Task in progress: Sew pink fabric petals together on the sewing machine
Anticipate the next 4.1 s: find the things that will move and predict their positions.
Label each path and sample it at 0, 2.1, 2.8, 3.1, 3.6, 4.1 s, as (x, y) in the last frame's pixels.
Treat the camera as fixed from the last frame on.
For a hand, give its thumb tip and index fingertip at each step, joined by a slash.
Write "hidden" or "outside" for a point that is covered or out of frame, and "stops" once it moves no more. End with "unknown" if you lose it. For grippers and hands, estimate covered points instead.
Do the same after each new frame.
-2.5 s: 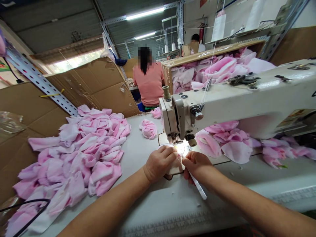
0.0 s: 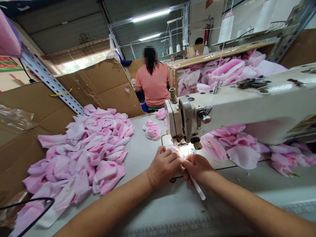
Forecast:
pink fabric petal bundle: (176, 153) (180, 155) (180, 158) stops
metal tweezers: (193, 179) hidden (197, 160) stops

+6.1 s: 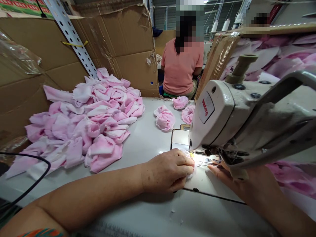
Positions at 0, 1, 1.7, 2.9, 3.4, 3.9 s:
right hand: (217, 169)/(222, 172) (217, 172)/(219, 171) (210, 173)/(215, 175) (210, 169)/(210, 174) unknown

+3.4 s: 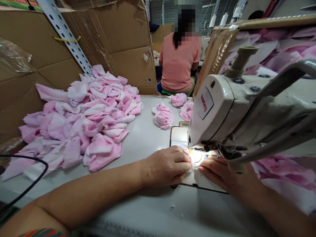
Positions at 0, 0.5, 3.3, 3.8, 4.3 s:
metal tweezers: (211, 165) (210, 165) hidden (207, 160) (208, 160)

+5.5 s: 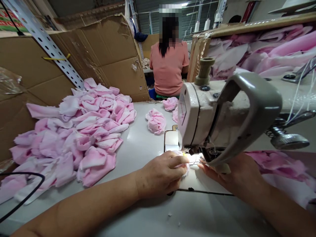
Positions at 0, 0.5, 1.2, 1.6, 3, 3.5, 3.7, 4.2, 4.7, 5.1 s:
right hand: (205, 162)/(203, 159) (207, 162)/(208, 161) (207, 163)/(206, 162) (206, 163)/(209, 165) (208, 166)/(212, 166) (208, 163)/(210, 162) unknown

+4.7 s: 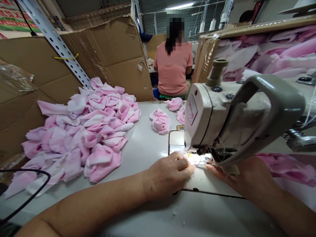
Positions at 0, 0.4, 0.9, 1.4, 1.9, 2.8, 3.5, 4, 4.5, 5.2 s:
pink fabric petal bundle: (189, 161) (189, 161) (189, 161) (188, 159) (186, 157) (184, 154) (184, 155) (184, 156) stops
metal tweezers: (212, 165) (211, 164) (211, 164) (211, 164) (211, 164) (208, 161) (208, 158) (208, 157) (209, 161) (208, 164)
left hand: (188, 175)/(197, 172) (189, 175)/(198, 172) (189, 175)/(198, 173) (189, 175)/(200, 173) (189, 175)/(199, 173) (186, 169)/(191, 167) (185, 166)/(192, 165) (187, 166)/(187, 170) (191, 172)/(191, 171) (190, 172)/(190, 172)

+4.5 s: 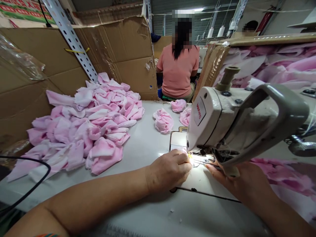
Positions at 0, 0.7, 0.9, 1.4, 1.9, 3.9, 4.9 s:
right hand: (210, 167)/(215, 169) (209, 166)/(213, 168) (208, 166)/(212, 169) (208, 167)/(209, 171) (209, 166)/(209, 166) (209, 164)/(218, 174) (209, 164)/(212, 167)

